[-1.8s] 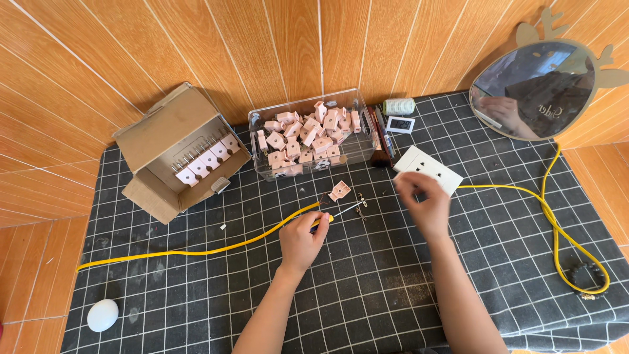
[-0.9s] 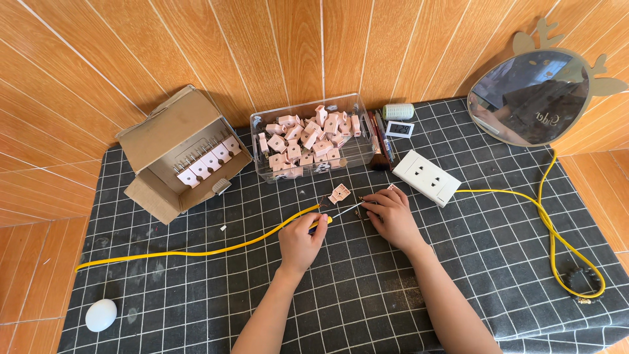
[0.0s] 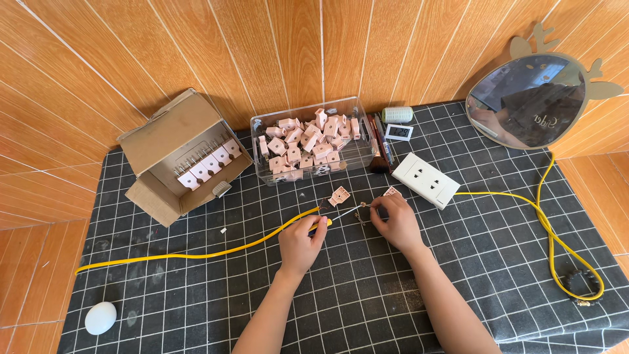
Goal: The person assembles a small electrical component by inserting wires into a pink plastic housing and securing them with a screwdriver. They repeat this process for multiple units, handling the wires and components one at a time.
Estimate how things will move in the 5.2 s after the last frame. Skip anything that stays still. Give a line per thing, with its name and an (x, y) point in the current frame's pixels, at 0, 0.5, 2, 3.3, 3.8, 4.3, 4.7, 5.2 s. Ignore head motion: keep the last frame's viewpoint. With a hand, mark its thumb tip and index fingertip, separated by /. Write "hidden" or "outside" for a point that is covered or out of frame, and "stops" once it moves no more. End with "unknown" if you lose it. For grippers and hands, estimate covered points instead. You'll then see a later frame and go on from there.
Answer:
right hand: (373, 210)/(372, 208) (371, 211)/(368, 210) (382, 197)/(378, 193) (373, 206)/(370, 203) stops

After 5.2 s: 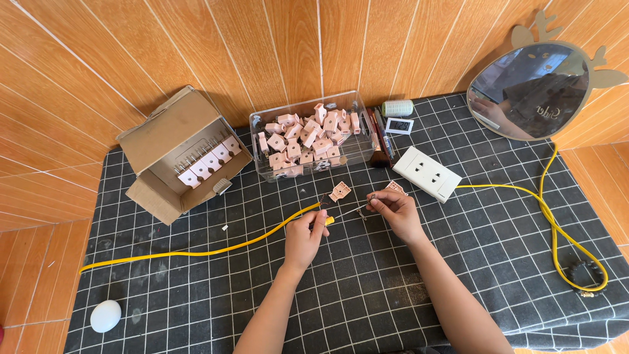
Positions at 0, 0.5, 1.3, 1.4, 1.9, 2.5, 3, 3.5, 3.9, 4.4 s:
right hand: (371, 200)/(367, 196) (374, 199)/(375, 187) (366, 209)/(366, 205) (366, 208)/(367, 203) (361, 217)/(360, 213) stops

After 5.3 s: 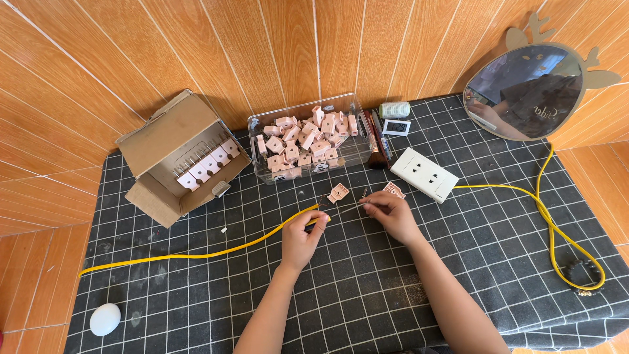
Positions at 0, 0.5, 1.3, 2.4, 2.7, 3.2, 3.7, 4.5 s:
yellow-handled screwdriver: (323, 218) (323, 218) (324, 220) (326, 218) (327, 218) (324, 218) (284, 203) (275, 203)
small metal plug prong: (362, 204) (369, 201) (368, 202) (370, 199) stops
left hand: (326, 215)/(327, 215) (329, 218)/(326, 212) (328, 221)/(333, 217) (327, 216)/(331, 212) (330, 222)/(332, 206) (327, 218)/(329, 213) (287, 202)/(286, 197) (307, 211)/(306, 203)
right hand: (366, 205)/(363, 203) (377, 195)/(371, 194) (372, 202)/(365, 200) (373, 202)/(367, 198) (373, 201)/(367, 197) (371, 202)/(366, 198) (376, 196)/(370, 194) (370, 199)/(366, 196)

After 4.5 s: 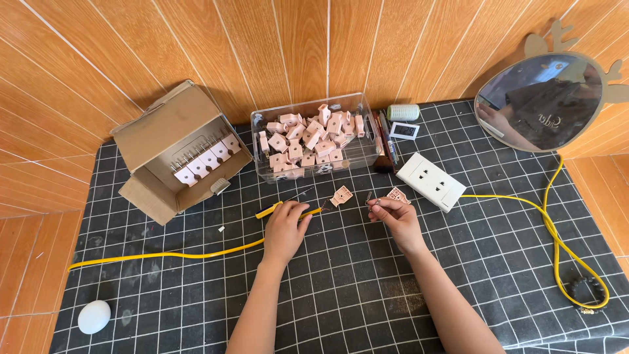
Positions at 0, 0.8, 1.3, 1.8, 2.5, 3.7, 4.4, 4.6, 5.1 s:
yellow-handled screwdriver: (274, 206) (274, 206) (274, 206) (274, 206) (274, 206) (274, 206) (287, 206) (297, 211) (313, 220)
yellow cable with stripped end: (200, 257) (214, 259) stops
small metal plug prong: (372, 203) (371, 207) (371, 210) (365, 218) (362, 220) (364, 212) stops
left hand: (309, 215)/(308, 207) (358, 240)/(359, 232) (354, 236)/(357, 228) (351, 232)/(353, 224) (353, 235)/(355, 228) (329, 218)/(327, 210) (280, 203)/(286, 197) (305, 215)/(301, 200) (316, 223)/(316, 215)

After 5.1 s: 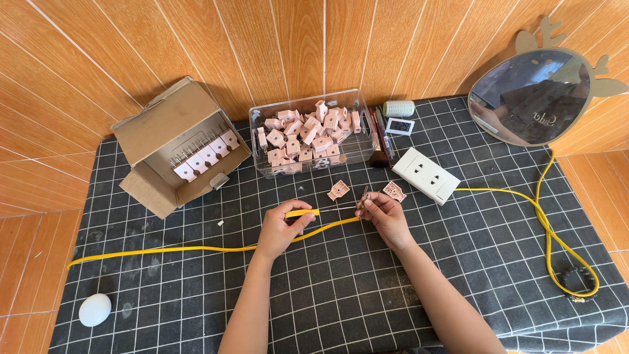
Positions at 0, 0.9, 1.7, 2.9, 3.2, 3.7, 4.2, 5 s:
yellow-handled screwdriver: (310, 212) (310, 213) (310, 213) (316, 218) (317, 218) stops
left hand: (313, 215)/(313, 208) (312, 215)/(312, 208) (312, 215)/(312, 208) (315, 216)/(319, 216) (317, 217)/(320, 211) (321, 220)/(326, 217) stops

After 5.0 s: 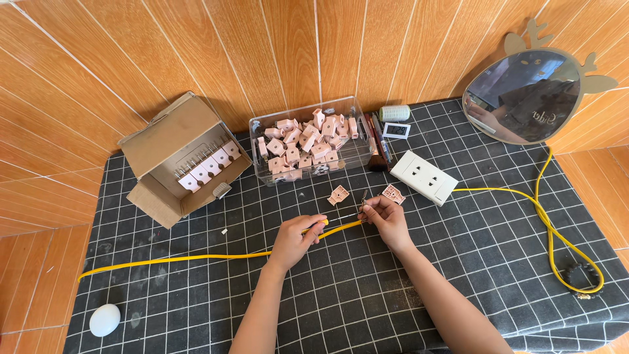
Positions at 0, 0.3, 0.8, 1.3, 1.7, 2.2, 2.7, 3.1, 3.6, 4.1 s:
yellow-handled screwdriver: (321, 223) (320, 222) (276, 206) stops
small metal plug prong: (363, 208) (363, 207) (363, 207) (364, 209) (364, 208) (352, 192) (353, 193) (348, 190) (351, 192) (352, 194)
left hand: (320, 225)/(326, 218) (320, 223)/(326, 215) (277, 211)/(278, 200) (345, 233)/(347, 230) (346, 232)/(350, 229) (337, 222)/(340, 218) stops
right hand: (364, 207)/(364, 205) (364, 204)/(363, 202) (364, 204)/(363, 203) (367, 206)/(365, 204) (367, 204)/(363, 203) (370, 202)/(362, 201) (355, 219)/(351, 203) (364, 209)/(362, 197) (369, 207)/(364, 194) (374, 200)/(371, 199)

